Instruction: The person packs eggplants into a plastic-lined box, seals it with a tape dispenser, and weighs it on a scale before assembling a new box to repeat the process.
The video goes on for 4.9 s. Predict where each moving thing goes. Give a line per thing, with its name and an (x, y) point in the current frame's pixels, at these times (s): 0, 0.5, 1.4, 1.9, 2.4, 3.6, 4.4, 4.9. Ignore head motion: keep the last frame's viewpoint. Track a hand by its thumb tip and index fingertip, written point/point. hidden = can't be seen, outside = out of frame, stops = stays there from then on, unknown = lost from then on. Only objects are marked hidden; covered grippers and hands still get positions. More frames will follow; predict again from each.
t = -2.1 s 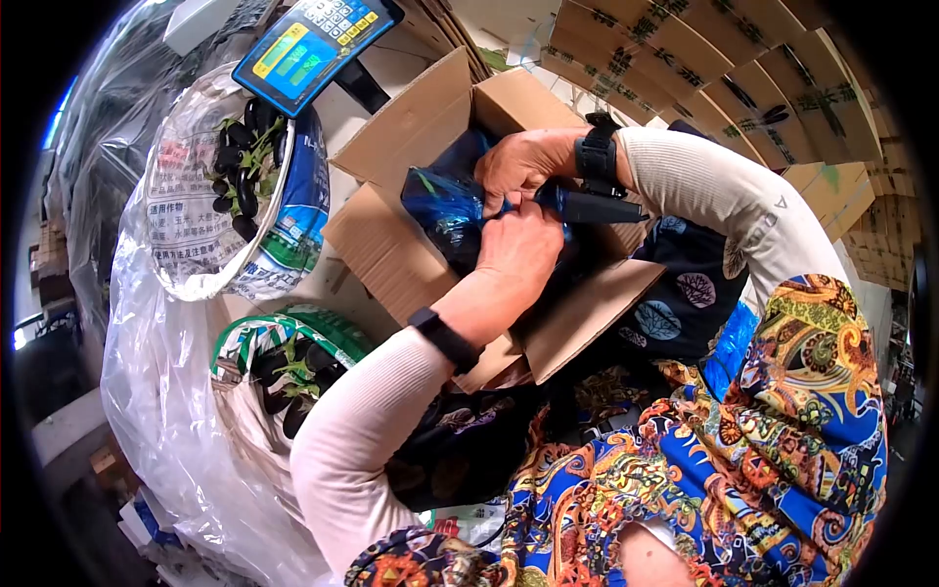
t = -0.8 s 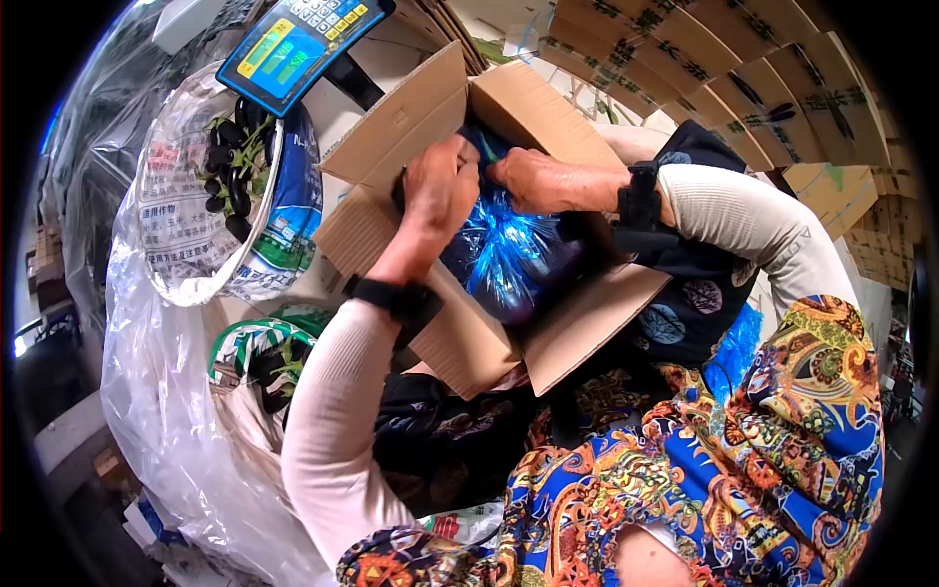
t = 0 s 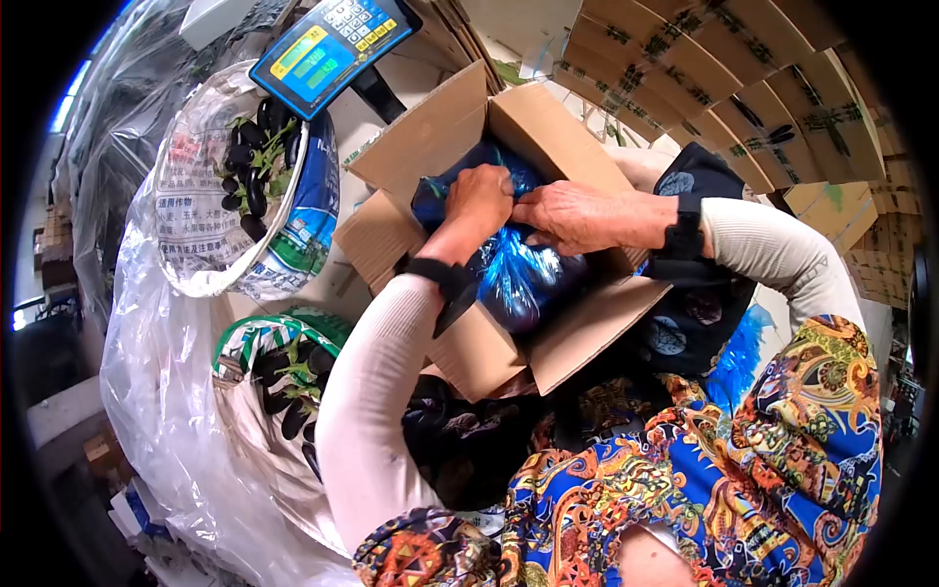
cardboard box: (499, 235) (513, 235) (508, 242) (508, 239) (499, 242) (502, 218) (482, 191) (483, 188)
blue plastic bag of eggplants: (503, 247) (513, 240) (543, 241) (543, 241) (543, 241) (543, 241) hidden hidden
left hand: (500, 190)/(502, 185) (447, 155)/(436, 122) (494, 252)/(471, 178) (517, 268)/(475, 178) (513, 267)/(470, 179) (486, 237)/(425, 167) (468, 146)/(426, 112) (458, 141)/(423, 111)
right hand: (541, 237)/(523, 222) (542, 231)/(533, 228) (602, 297)/(598, 280) (564, 218)/(568, 152) (556, 212)/(557, 195) (518, 209)/(538, 148) (498, 171)/(507, 137) (664, 230)/(669, 215)

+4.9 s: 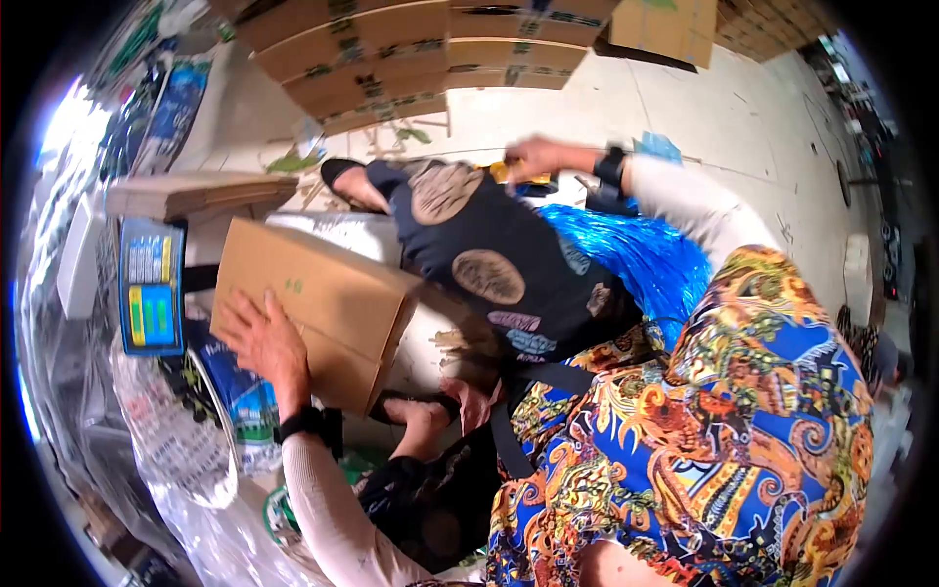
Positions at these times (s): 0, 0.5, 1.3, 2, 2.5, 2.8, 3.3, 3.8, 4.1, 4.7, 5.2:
cardboard box: (315, 311) (303, 308) (306, 318) (320, 311) (348, 311) (346, 309) (353, 308) (361, 310) (352, 310) (313, 344) (313, 344)
yellow tape dispenser: (521, 176) (521, 176) (507, 171) (383, 123) (281, 214) (274, 236) (267, 240) (243, 287) (233, 338) (284, 352) (285, 351)
left hand: (270, 295)/(232, 293) (259, 298)/(225, 291) (261, 310)/(226, 299) (282, 300)/(225, 275) (302, 300)/(240, 273) (295, 291)/(241, 268) (267, 272)/(238, 272) (256, 270)/(238, 270) (264, 281)/(244, 274) (262, 398)/(281, 377) (270, 391)/(277, 376)
right hand: (507, 186)/(506, 163) (547, 258)/(527, 232) (518, 192)/(517, 165) (394, 132)/(383, 99) (286, 213)/(276, 185) (282, 240)/(269, 209) (250, 231)/(250, 216) (256, 297)/(242, 255) (290, 339)/(229, 305) (330, 348)/(269, 322) (327, 339)/(268, 325)

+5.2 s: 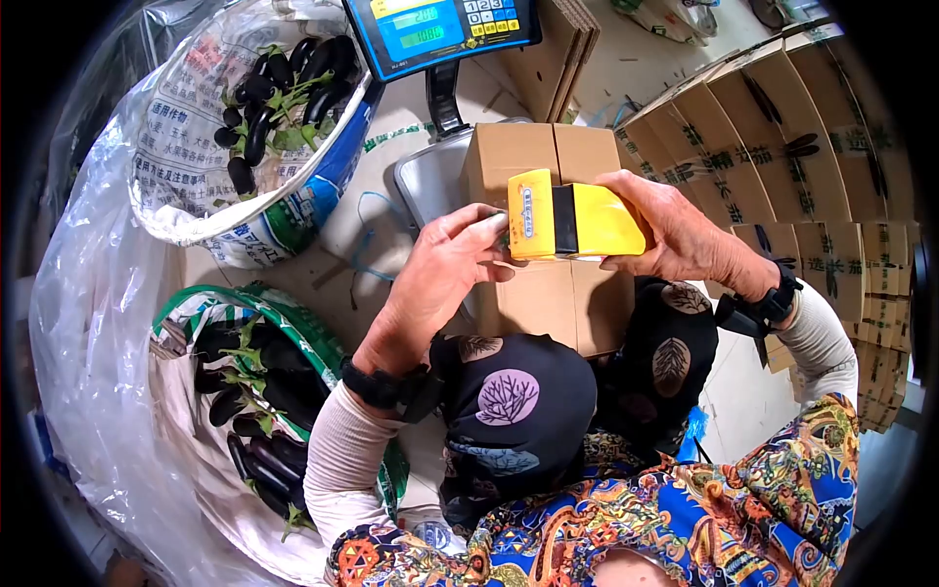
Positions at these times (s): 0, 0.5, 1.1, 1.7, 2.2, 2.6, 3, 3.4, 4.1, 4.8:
cardboard box: (550, 242) (550, 242) (550, 242) (550, 242) (575, 240) (571, 253) (567, 252) (560, 252) (552, 253) (515, 258)
yellow tape dispenser: (572, 220) (563, 237) (591, 236) (592, 242) (600, 245) (597, 245) (594, 242) (591, 247) (652, 268) (648, 271)
left hand: (490, 215)/(515, 217) (433, 233)/(448, 245) (428, 240)/(422, 254) (472, 245)/(465, 248) (553, 158)/(549, 118) (580, 150)/(560, 133) (568, 137)/(553, 122) (558, 131)/(546, 119) (560, 137)/(549, 130) (449, 238)/(456, 233)
right hand: (613, 261)/(594, 193) (607, 278)/(591, 208) (634, 273)/(623, 203) (634, 280)/(626, 207) (642, 273)/(642, 220) (633, 262)/(635, 220) (628, 256)/(623, 211) (627, 262)/(616, 211) (680, 290)/(676, 236) (664, 288)/(663, 250)

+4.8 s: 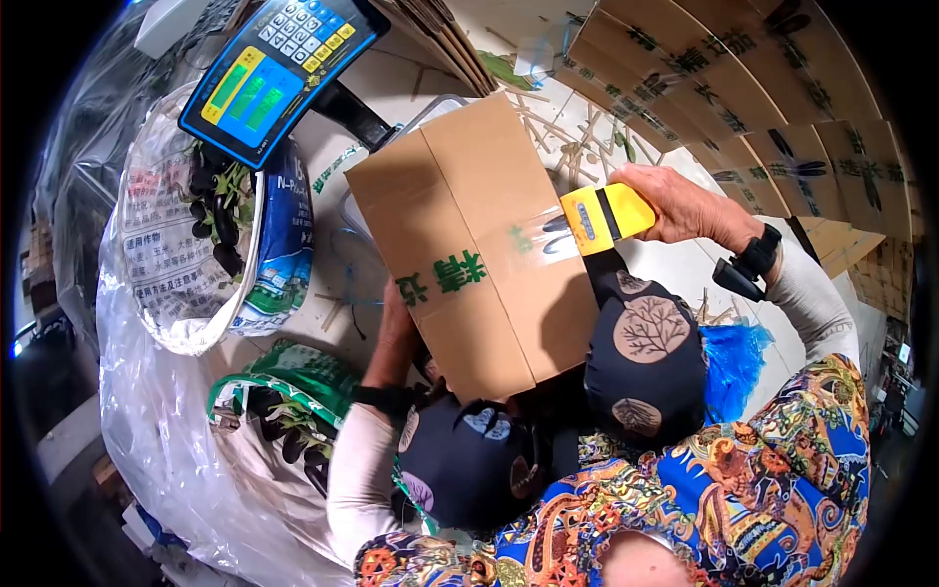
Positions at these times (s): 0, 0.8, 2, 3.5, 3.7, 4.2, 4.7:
cardboard box: (472, 247) (469, 238) (445, 229) (450, 230) (429, 233) stops
yellow tape dispenser: (606, 216) (420, 239) (591, 208) (393, 240) (430, 225) (589, 204) (628, 213)
left hand: (396, 259)/(409, 246) (365, 222)/(397, 212) (349, 231)/(365, 222) (370, 240)/(380, 223) (336, 236)/(353, 239) (334, 237)/(351, 244) (335, 237)/(357, 251)
right hand: (632, 228)/(614, 188) (492, 235)/(473, 198) (617, 233)/(615, 187) (459, 232)/(429, 187) (500, 218)/(473, 174) (613, 227)/(612, 183) (652, 229)/(649, 201)

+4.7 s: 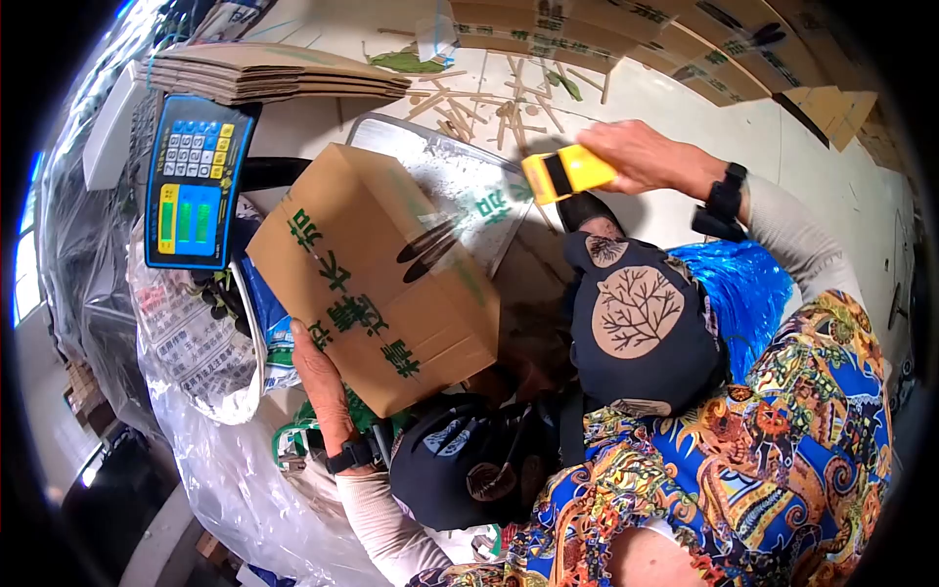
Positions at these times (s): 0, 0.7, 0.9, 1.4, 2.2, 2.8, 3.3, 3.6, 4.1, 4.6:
cardboard box: (374, 276) (375, 275) (409, 255) (496, 207) (470, 251) (419, 222) (452, 220) (453, 210) stops
yellow tape dispenser: (568, 172) (525, 156) (563, 100) (490, 85) (360, 175) (495, 118) (466, 160) (358, 243) (354, 265) (364, 263)
left hand: (292, 322)/(324, 312) (294, 322)/(319, 301) (326, 296)/(315, 263) (440, 233)/(385, 192) (419, 330)/(452, 319) (296, 299)/(280, 287) (312, 260)/(286, 252) (263, 337)/(308, 289) (307, 316)/(327, 299) (287, 375)/(296, 375)
right hand: (601, 180)/(587, 150) (539, 178)/(538, 145) (547, 90)/(544, 90) (471, 59)/(468, 77) (335, 161)/(350, 173) (495, 90)/(471, 90) (485, 200)/(460, 130) (410, 297)/(351, 208) (406, 299)/(341, 236) (420, 282)/(356, 231)

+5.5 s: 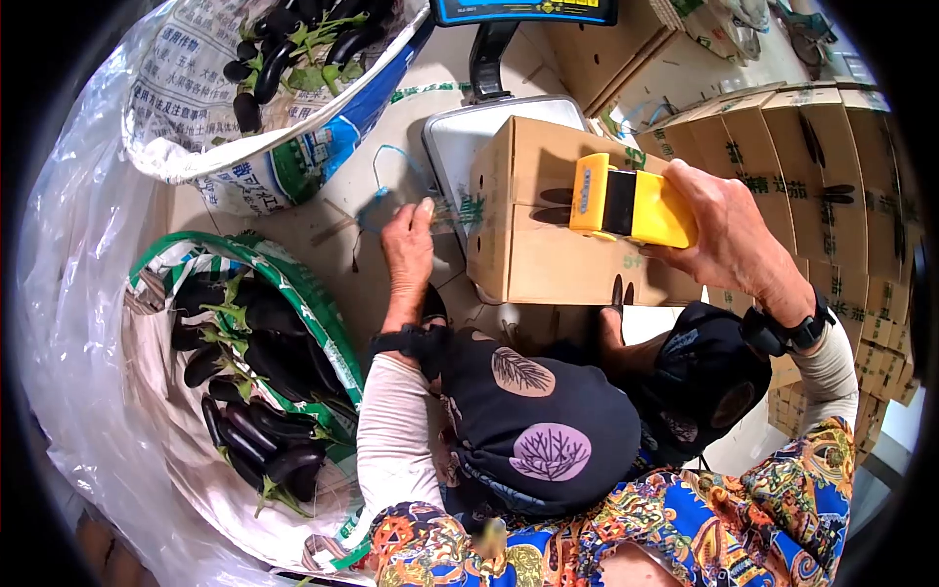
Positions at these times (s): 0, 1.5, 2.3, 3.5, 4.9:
cardboard box: (575, 217) (598, 224) (594, 232) (608, 261) (631, 266)
yellow tape dispenser: (631, 205) (646, 209) (730, 258) (684, 302) (674, 271)
left hand: (429, 202)/(423, 221) (532, 130)/(513, 113) (511, 136)/(485, 123) (494, 122)/(454, 145) (526, 127)/(483, 145)
right hand: (656, 246)/(671, 190) (668, 253)/(677, 188) (740, 286)/(753, 245) (680, 321)/(698, 291) (680, 299)/(684, 279)

